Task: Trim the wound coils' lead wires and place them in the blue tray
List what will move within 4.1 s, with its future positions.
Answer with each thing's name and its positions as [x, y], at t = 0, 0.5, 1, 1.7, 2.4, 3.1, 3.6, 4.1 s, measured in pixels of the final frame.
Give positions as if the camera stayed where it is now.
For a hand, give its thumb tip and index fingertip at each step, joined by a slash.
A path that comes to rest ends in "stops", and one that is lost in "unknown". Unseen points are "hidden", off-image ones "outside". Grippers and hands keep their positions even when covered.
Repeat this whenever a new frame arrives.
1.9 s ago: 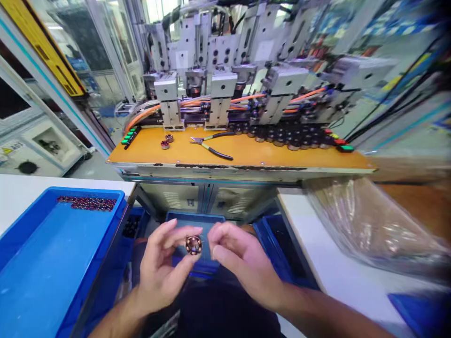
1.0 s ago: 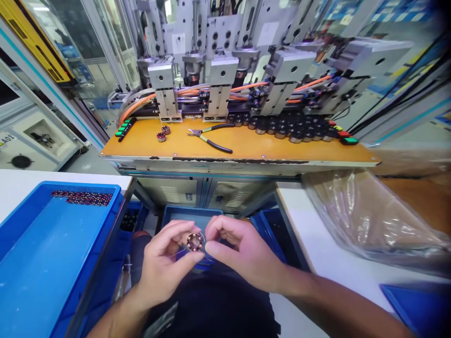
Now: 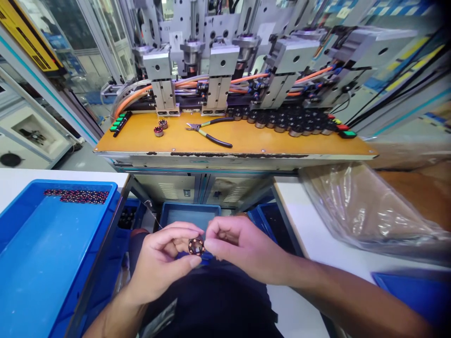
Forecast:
copper-wound ring coil: [196, 247] [209, 266] [201, 257] [204, 261] [202, 264] [199, 273] [200, 257] [198, 252]
left hand: [200, 260]/[201, 237] [209, 284]/[211, 251] [205, 276]/[205, 246] [210, 287]/[209, 247] [215, 293]/[210, 256] [204, 305]/[207, 264] [209, 286]/[201, 236] [200, 293]/[194, 264]
right hand: [205, 245]/[216, 252] [196, 250]/[201, 250] [214, 238]/[229, 248] [216, 253]/[224, 269] [217, 265]/[225, 283] [224, 282]/[213, 281] [215, 255]/[210, 261] [214, 247]/[208, 253]

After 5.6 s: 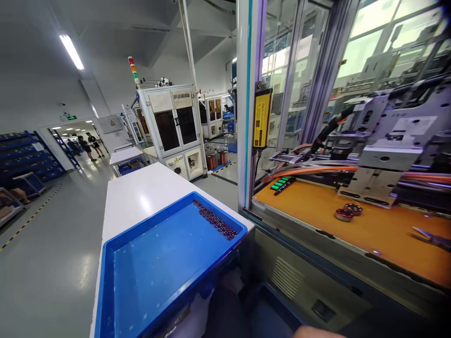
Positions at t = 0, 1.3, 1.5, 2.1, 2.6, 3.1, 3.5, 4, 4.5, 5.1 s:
green and black cutting pliers: [437, 240] [437, 240] [437, 240] [437, 240] [437, 240] [437, 240] [437, 240] [437, 240] outside outside

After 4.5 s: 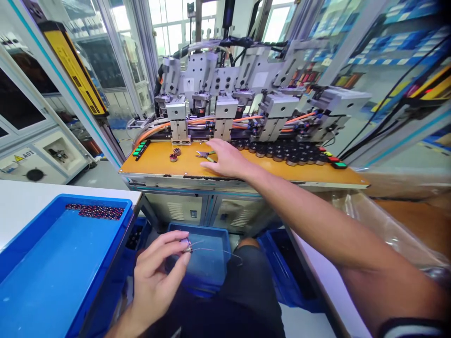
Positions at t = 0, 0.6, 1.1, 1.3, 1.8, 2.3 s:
green and black cutting pliers: [211, 158] [235, 183] [226, 283] [224, 280] [222, 280] [232, 281]
left hand: [184, 257]/[190, 247] [180, 248]/[184, 239] [186, 250]/[193, 240] [187, 253]/[194, 243] [187, 255]/[193, 245] [189, 263]/[178, 251]
right hand: [204, 164]/[206, 147] [239, 194]/[229, 178] [239, 313]/[218, 263] [233, 306]/[211, 261] [221, 300]/[216, 296] [243, 313]/[220, 260]

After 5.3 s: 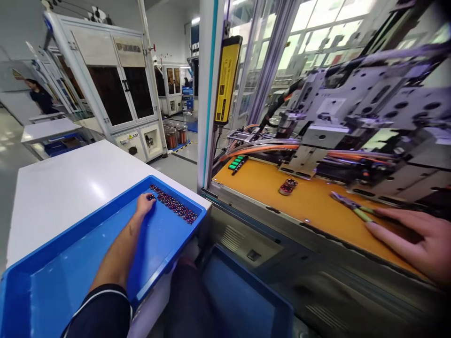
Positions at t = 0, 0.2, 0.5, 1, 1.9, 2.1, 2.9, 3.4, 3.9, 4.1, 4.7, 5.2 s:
red-wound ring coil: [285, 190] [285, 190] [285, 190] [278, 180] outside outside outside outside outside outside outside outside
green and black cutting pliers: hidden [364, 212] [369, 213] [379, 211] [390, 216] stops

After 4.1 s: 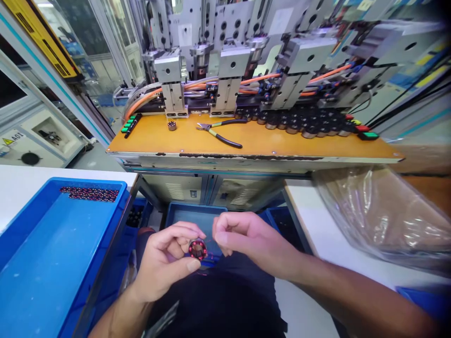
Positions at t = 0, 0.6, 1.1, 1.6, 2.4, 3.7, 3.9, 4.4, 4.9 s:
red-wound ring coil: [198, 250] [202, 258] [197, 260] [201, 266] [202, 268] [200, 259] [203, 254] [209, 258] [206, 251]
left hand: [201, 263]/[200, 236] [203, 277]/[206, 249] [199, 280]/[198, 249] [206, 291]/[206, 255] [213, 301]/[209, 257] [208, 283]/[203, 246] [206, 280]/[204, 241] [189, 315]/[176, 277] [196, 294]/[192, 258]
right hand: [212, 236]/[226, 247] [208, 251]/[207, 236] [204, 245]/[219, 251] [209, 256]/[218, 273] [211, 263]/[222, 281] [215, 256]/[210, 262] [217, 258]/[213, 263] [216, 254]/[211, 263] [213, 257]/[208, 260]

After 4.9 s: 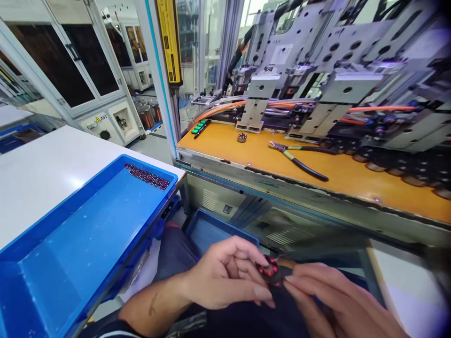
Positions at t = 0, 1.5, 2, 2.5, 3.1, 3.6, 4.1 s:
red-wound ring coil: [270, 270] [270, 261] [275, 262] [273, 255] [273, 253] [276, 254] [278, 256]
left hand: [272, 309]/[263, 270] [267, 303]/[239, 261] [271, 273]/[270, 260] [273, 271]/[266, 249] [257, 244]/[261, 238] [280, 272]/[281, 244] [270, 268]/[283, 250]
right hand: [294, 281]/[284, 281] [301, 262]/[288, 267] [304, 274]/[292, 277] [294, 258]/[295, 271] [272, 267]/[262, 253] [288, 269]/[282, 256] [295, 264]/[293, 269]

